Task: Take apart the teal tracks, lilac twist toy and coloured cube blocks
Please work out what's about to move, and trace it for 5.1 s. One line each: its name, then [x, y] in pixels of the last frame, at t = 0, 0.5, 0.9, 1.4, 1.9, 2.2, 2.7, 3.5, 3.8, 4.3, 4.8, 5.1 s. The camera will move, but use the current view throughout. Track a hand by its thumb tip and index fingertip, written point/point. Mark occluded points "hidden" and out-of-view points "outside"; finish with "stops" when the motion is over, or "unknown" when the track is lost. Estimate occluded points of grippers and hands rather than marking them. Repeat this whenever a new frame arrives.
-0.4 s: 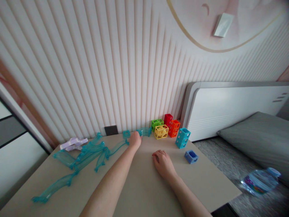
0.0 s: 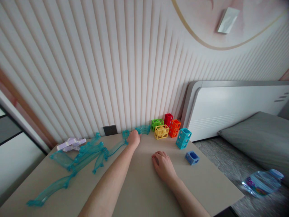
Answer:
curved teal half track: [100, 159] [100, 159] [100, 159] [102, 156] [101, 158] [101, 159] [100, 160] [97, 165] [102, 170] [110, 158] [108, 160] [109, 160]
curved teal half track: [52, 189] [52, 189] [52, 189] [52, 189] [52, 189] [52, 189] [52, 189] [52, 189] [52, 189] [54, 186] [54, 193] [68, 182]
left hand: [140, 135]/[137, 133] [138, 144]/[138, 142] [101, 170]/[104, 165] [96, 169]/[102, 163] [93, 169]/[101, 162] [92, 168]/[100, 162] [84, 176]/[95, 171] [86, 179]/[93, 174] [92, 180]/[99, 175] [48, 188]/[46, 175] [37, 211]/[37, 205] [63, 188]/[67, 173]
right hand: [154, 157]/[152, 159] [153, 159]/[151, 161] [130, 159]/[126, 158] [111, 157]/[106, 150] [109, 158]/[103, 151] [109, 159]/[103, 152] [111, 158]/[104, 151] [110, 164]/[99, 154] [111, 172]/[103, 163] [117, 160]/[114, 152] [115, 162]/[111, 155] [115, 162]/[111, 156]

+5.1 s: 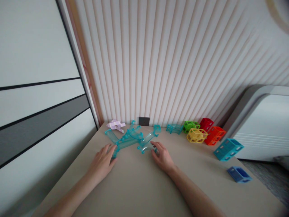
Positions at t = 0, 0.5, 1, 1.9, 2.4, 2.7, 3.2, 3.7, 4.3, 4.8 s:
curved teal half track: [149, 146] [148, 146] [152, 143] [149, 153] [148, 154] [146, 152] stops
curved teal half track: [114, 153] [128, 157] [145, 161] [147, 157] [147, 156] [146, 153] stops
left hand: [114, 156]/[116, 146] [114, 155]/[120, 146] [145, 165]/[148, 157] [146, 165]/[144, 147] [142, 160]/[144, 150] [139, 156]/[140, 147] [139, 156]/[140, 148] [139, 157]/[140, 145] [140, 157]/[139, 148] [139, 156]/[138, 148]
right hand: [153, 150]/[149, 143] [153, 150]/[150, 143] [155, 147]/[154, 139] [155, 157]/[152, 150] [153, 158]/[151, 150] [153, 159]/[152, 147] [152, 157]/[152, 147] [154, 157]/[154, 150] [153, 157]/[154, 151] [152, 159]/[152, 147]

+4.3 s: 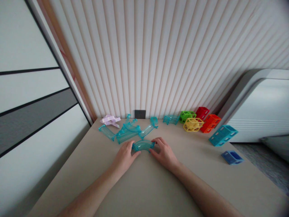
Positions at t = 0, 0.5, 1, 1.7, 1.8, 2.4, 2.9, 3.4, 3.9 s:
curved teal half track: [131, 127] [131, 127] [131, 127] [131, 127] [131, 127] [131, 127] [129, 126] [130, 120] [134, 123]
right hand: [151, 149]/[151, 143] [150, 152]/[149, 140] [150, 151]/[149, 138] [150, 151]/[149, 139] [149, 151]/[148, 139] [150, 148]/[150, 139] [133, 132]/[131, 125] [135, 124]/[135, 119] [138, 124]/[137, 120]

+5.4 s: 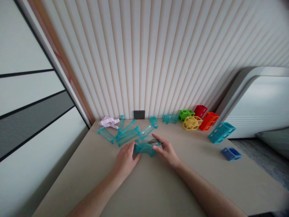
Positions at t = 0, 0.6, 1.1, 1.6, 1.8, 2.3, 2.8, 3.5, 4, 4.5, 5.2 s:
right hand: [153, 147]/[151, 135] [150, 151]/[148, 137] [150, 151]/[149, 138] [150, 149]/[149, 140] [149, 152]/[147, 141] [149, 151]/[149, 138] [150, 149]/[151, 135] [150, 148]/[152, 134] [150, 147]/[152, 133] [150, 147]/[151, 133] [151, 152]/[149, 139]

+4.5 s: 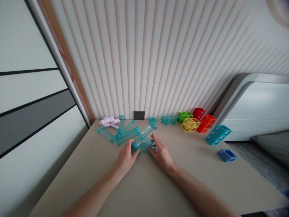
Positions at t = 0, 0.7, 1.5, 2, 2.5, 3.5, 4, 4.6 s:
left hand: [138, 149]/[136, 143] [138, 152]/[136, 145] [137, 151]/[136, 142] [137, 151]/[137, 141] [138, 148]/[136, 137] [138, 150]/[137, 139] stops
right hand: [150, 147]/[151, 133] [150, 151]/[148, 139] [149, 154]/[146, 141] [150, 152]/[146, 141] [150, 149]/[148, 139] [151, 150]/[150, 141] [151, 149]/[151, 139] [151, 150]/[151, 138]

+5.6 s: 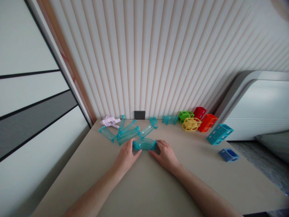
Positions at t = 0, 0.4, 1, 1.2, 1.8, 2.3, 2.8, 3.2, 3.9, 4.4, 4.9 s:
curved teal half track: [145, 145] [145, 145] [145, 144] [145, 144] [145, 145] [145, 145] [145, 145] [153, 141] [173, 131] [173, 130] [174, 128]
curved teal half track: [145, 146] [145, 146] [145, 146] [145, 146] [145, 146] [145, 146] [145, 146] [153, 142] [173, 132] [173, 130] [174, 129]
curved teal half track: [145, 142] [145, 142] [145, 142] [145, 142] [145, 142] [145, 142] [145, 142] [153, 139] [173, 129] [173, 128] [174, 127]
right hand: [150, 151]/[153, 143] [151, 152]/[154, 145] [151, 148]/[153, 141] [151, 148]/[154, 143] [151, 150]/[154, 144] [152, 150]/[155, 145] [152, 151]/[155, 143] [159, 147]/[161, 141] [178, 136]/[179, 133] [178, 134]/[180, 131] [178, 132]/[180, 130]

